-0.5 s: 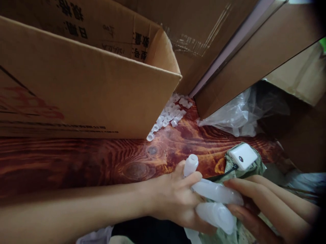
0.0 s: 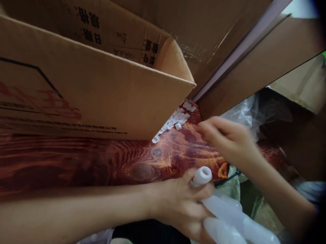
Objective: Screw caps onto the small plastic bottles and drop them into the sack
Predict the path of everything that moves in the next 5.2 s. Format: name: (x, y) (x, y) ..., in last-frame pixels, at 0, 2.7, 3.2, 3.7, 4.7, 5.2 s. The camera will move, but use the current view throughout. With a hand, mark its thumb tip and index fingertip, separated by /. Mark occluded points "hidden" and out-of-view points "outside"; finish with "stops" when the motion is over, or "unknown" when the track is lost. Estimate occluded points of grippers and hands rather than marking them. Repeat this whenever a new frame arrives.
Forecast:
bunch of small translucent plastic bottles: (227, 217) (226, 214) (225, 211) (201, 182) (196, 167) (195, 166)
small translucent bottle cap: hidden (210, 173) (205, 166) hidden hidden hidden
small translucent bottle cap: hidden hidden hidden hidden (228, 184) (219, 182)
left hand: (215, 234)/(216, 225) (213, 231)/(215, 229) (215, 235)/(219, 233) (208, 199)/(215, 189) (199, 191)/(215, 174) (196, 190)/(211, 175)
right hand: (186, 132)/(187, 137) (214, 176)/(216, 172) (210, 171)/(202, 176) (177, 128)/(178, 126) (229, 188)/(222, 180) (220, 183)/(225, 192)

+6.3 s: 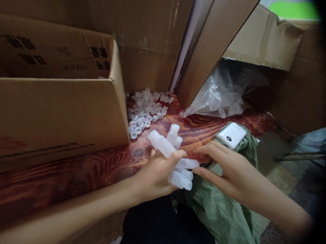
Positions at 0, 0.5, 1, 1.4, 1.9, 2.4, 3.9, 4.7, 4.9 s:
left hand: (180, 179)/(186, 159) (179, 177)/(186, 155) (180, 179)/(187, 149) (179, 179)/(188, 151) (182, 179)/(188, 161) (180, 180)/(185, 163) stops
right hand: (196, 163)/(198, 162) (189, 162)/(188, 161) (181, 163)/(179, 168) (190, 164)/(188, 164) (187, 168)/(183, 167) (159, 116)/(158, 114) (191, 176)/(188, 169) (194, 166)/(194, 164) (195, 167)/(196, 165)

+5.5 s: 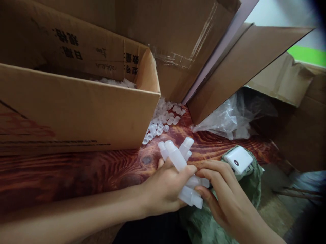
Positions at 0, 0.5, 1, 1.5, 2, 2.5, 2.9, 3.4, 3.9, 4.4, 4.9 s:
bunch of small translucent plastic bottles: (182, 170) (193, 190) (184, 174) (178, 162) (176, 167) (180, 175) (181, 178) stops
small translucent bottle cap: hidden hidden hidden (217, 155) (216, 200) (205, 206) (205, 208) (207, 206) (204, 208) (201, 205) hidden
left hand: (190, 195)/(196, 176) (199, 207)/(200, 206) (184, 196)/(199, 178) (186, 187)/(195, 165) (183, 188)/(196, 171) (189, 198)/(206, 181) (189, 200)/(210, 187) (189, 197)/(209, 187) (186, 199)/(206, 187) stops
right hand: (198, 187)/(195, 177) (171, 130)/(167, 125) (167, 132)/(165, 125) (222, 158)/(220, 151) (218, 211)/(214, 197) (207, 206)/(206, 215) (203, 208)/(199, 207) (206, 213)/(208, 205) (207, 207)/(204, 222) (202, 207)/(199, 207) (200, 204)/(195, 207)

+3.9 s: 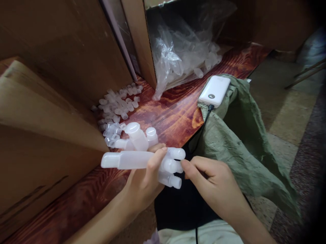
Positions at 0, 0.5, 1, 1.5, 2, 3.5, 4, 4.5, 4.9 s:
bunch of small translucent plastic bottles: (145, 158) (144, 157) (146, 157) (149, 161) (138, 150) (149, 162) (151, 163) (150, 162) (147, 163)
left hand: (169, 167)/(166, 149) (170, 166)/(165, 148) (170, 167)/(166, 148) (166, 169)/(170, 151) (161, 158)/(159, 141) (166, 166)/(170, 150) (164, 164)/(168, 153) stops
right hand: (181, 164)/(187, 177) (178, 166)/(179, 168) (178, 164)/(179, 168) (173, 167)/(181, 179) (177, 171)/(179, 179) (182, 188)/(184, 188) (181, 184)/(190, 189) (182, 183)/(192, 193) (177, 182)/(179, 187)

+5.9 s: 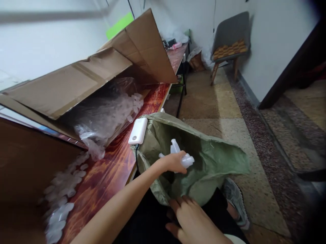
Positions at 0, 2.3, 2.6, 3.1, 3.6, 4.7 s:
small translucent plastic bottle: hidden hidden (116, 160) (133, 182) (150, 173) (148, 177)
right hand: (173, 228)/(170, 213) (118, 122)/(120, 119) (115, 159)/(114, 160) (115, 187)/(108, 192) (130, 113)/(133, 109) (120, 176)/(126, 175)

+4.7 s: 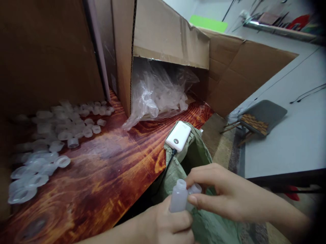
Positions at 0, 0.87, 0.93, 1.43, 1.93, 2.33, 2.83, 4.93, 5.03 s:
small translucent plastic bottle: (178, 199) (172, 187) (172, 186) (168, 180) (170, 181) (167, 175) (168, 178) (170, 183) (171, 184)
small translucent plastic bottle: (193, 195) (183, 182) (182, 182) (178, 176) (180, 176) (177, 170) (177, 169) (229, 205) (226, 206)
small translucent plastic bottle: hidden hidden hidden (195, 107) (203, 166) (199, 176) (193, 190) (196, 204) (197, 208)
small translucent plastic bottle: hidden hidden hidden (190, 107) (196, 156) (194, 164) (190, 173) (238, 178) (235, 180)
right hand: (188, 199)/(187, 197) (180, 102)/(183, 101) (180, 102)/(183, 102) (187, 105)/(188, 107) (207, 172)/(195, 159) (200, 182)/(193, 170) (197, 201)/(183, 183) (229, 205)/(229, 188) (228, 203)/(223, 194)

